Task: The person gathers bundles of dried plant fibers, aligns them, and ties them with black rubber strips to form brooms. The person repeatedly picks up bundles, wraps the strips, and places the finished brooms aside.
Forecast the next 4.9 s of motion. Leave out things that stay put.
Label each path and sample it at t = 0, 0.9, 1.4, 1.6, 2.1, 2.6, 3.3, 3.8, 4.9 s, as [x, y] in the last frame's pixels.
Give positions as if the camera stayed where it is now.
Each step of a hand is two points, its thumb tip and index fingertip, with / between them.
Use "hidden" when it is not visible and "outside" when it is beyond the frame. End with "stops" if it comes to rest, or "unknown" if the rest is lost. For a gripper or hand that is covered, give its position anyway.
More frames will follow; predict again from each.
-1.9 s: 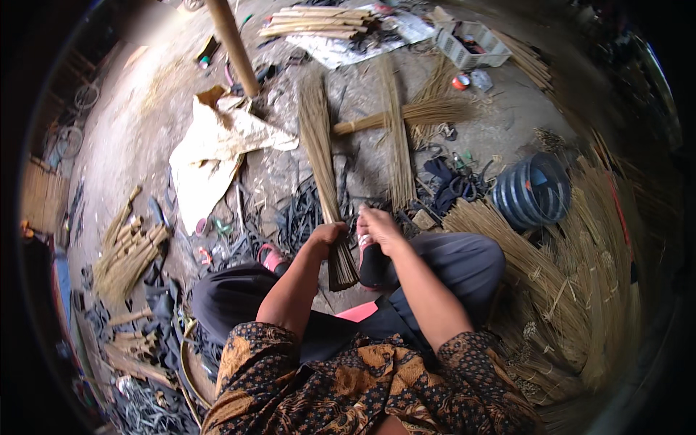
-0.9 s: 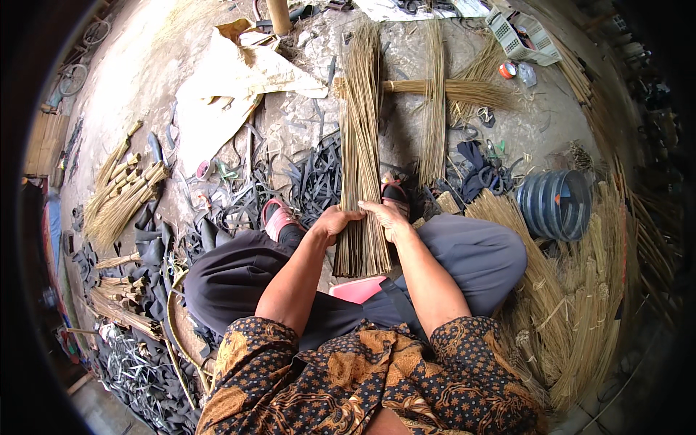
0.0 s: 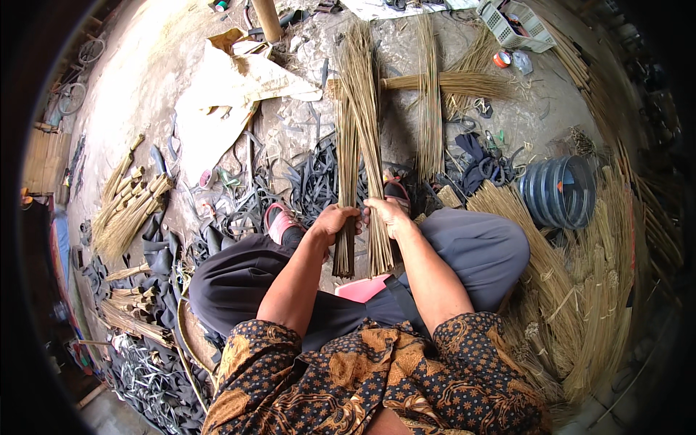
bundle of dried plant fibers: [347, 163] [345, 143] [335, 122] [335, 109] [473, 147] [359, 126] [429, 95] [399, 89] [357, 123]
loose bundle of dried plant fibers: [371, 152] [427, 95] [473, 119] [470, 126] stops
left hand: [359, 210]/[365, 212] [359, 207]/[356, 212] [352, 198]/[348, 205] [353, 199]/[346, 202] [414, 251]/[416, 231] [364, 219]/[361, 209] [388, 220]/[376, 206] [383, 218]/[379, 207] [370, 199]/[371, 195]
right hand: [364, 201]/[364, 208] [420, 134]/[421, 144] [476, 186]/[481, 188] [460, 197]/[481, 195] [489, 89]/[463, 80] [329, 206]/[331, 200] [379, 134]/[370, 133] [372, 149]/[364, 155] [365, 182]/[359, 179]

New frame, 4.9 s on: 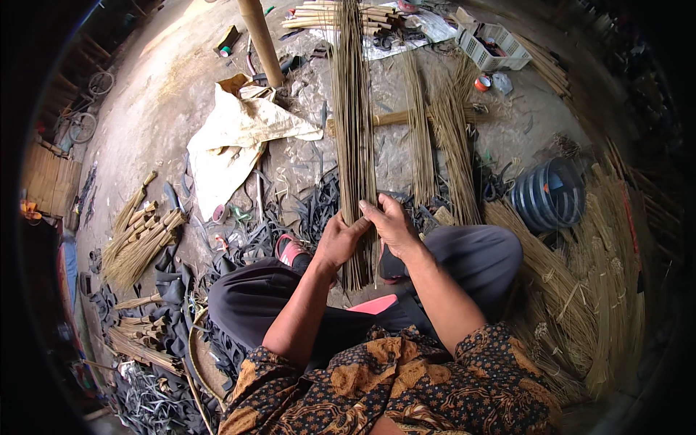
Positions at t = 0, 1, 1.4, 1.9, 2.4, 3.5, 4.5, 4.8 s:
bundle of dried plant fibers: [353, 152] [271, 120] [357, 132] [377, 132] [397, 91] [319, 130] [324, 130] [330, 133]
black rubber strip: hidden hidden hidden hidden hidden [344, 221] [284, 180] [270, 200]
left hand: [369, 216]/[370, 214] [310, 205]/[305, 217] [361, 219]/[355, 222] [377, 232]/[371, 227] [350, 223]/[331, 212] [283, 192]/[266, 192] [286, 193]/[277, 194] [293, 196]/[284, 198]
right hand: [364, 203]/[359, 201] [431, 150]/[439, 153] [372, 138]/[352, 136] [345, 146]/[336, 142] [334, 145]/[326, 148] [337, 222]/[343, 218] [297, 191]/[288, 195] [293, 198]/[285, 201]

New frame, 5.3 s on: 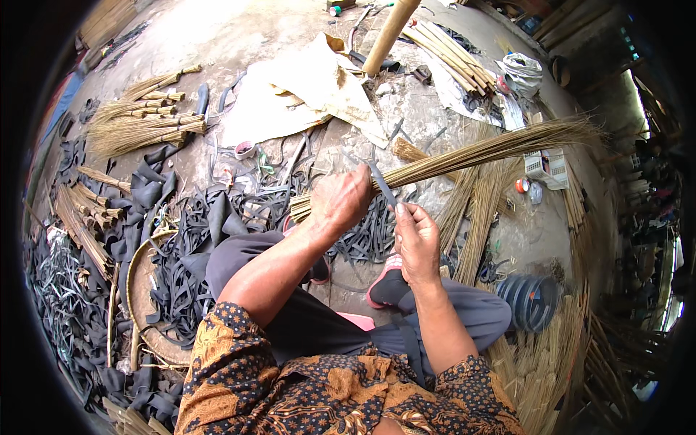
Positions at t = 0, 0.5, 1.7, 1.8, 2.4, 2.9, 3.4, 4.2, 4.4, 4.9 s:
bundle of dried plant fibers: [435, 165] [439, 165] [461, 196] [454, 189] [459, 173] [463, 190] [439, 184] [474, 182] [477, 181] [481, 181]
black rubber strip: [382, 185] [387, 196] [392, 202] [396, 191] [395, 210] [403, 213] [394, 198] [411, 210] [416, 210] [416, 201]
left hand: [370, 190]/[358, 177] [373, 195]/[370, 178] [385, 221]/[378, 209] [384, 214]/[377, 203] [396, 226]/[384, 215] [402, 229]/[386, 216] [384, 205]/[381, 195] [411, 234]/[401, 219] [412, 235]/[405, 220] [410, 219]/[396, 197]
right hand: [399, 205]/[390, 207] [404, 222]/[394, 226] [392, 199]/[393, 205] [399, 200]/[393, 210] [418, 247]/[416, 247] [424, 221]/[427, 218] [405, 200]/[399, 204] [420, 220]/[411, 211] [423, 224]/[413, 210] [423, 210]/[412, 207]

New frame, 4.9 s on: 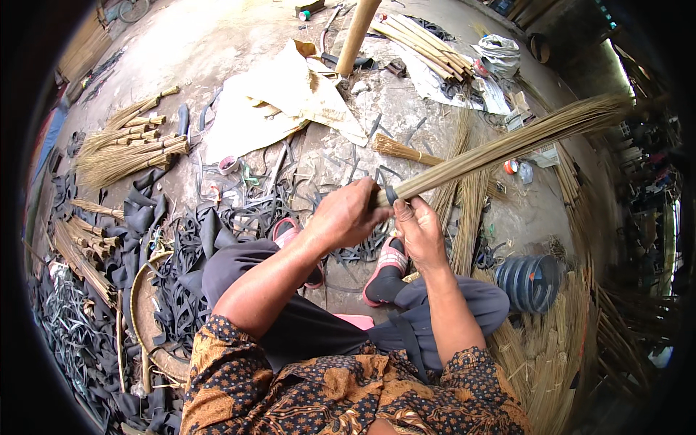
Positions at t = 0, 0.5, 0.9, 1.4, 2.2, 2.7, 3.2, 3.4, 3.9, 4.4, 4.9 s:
bundle of dried plant fibers: [457, 166] [439, 139] [474, 185] [458, 186] [427, 112] [435, 124] [437, 97] [393, 145] [360, 157] [365, 167] [114, 52]
black rubber strip: [391, 196] [381, 192] [397, 213] [390, 206] [396, 163] [402, 168] [392, 218] [386, 243] [383, 259] [347, 252] [149, 78]
left hand: [388, 214]/[372, 193] [385, 190]/[366, 200] [400, 227]/[390, 215] [389, 220]/[379, 201] [399, 170]/[391, 165] [407, 179]/[394, 169] [448, 176]/[430, 159] [425, 164]/[400, 195] [395, 189]/[379, 205] [353, 254]/[352, 245] [119, 88]/[116, 90]
right hand: [398, 204]/[389, 202] [408, 244]/[403, 250] [420, 224]/[414, 214] [401, 205]/[409, 202] [405, 183]/[409, 179] [411, 174]/[424, 175] [378, 228]/[384, 224] [369, 280]/[375, 278] [406, 248]/[403, 230] [391, 258]/[393, 252] [399, 261]/[399, 251]

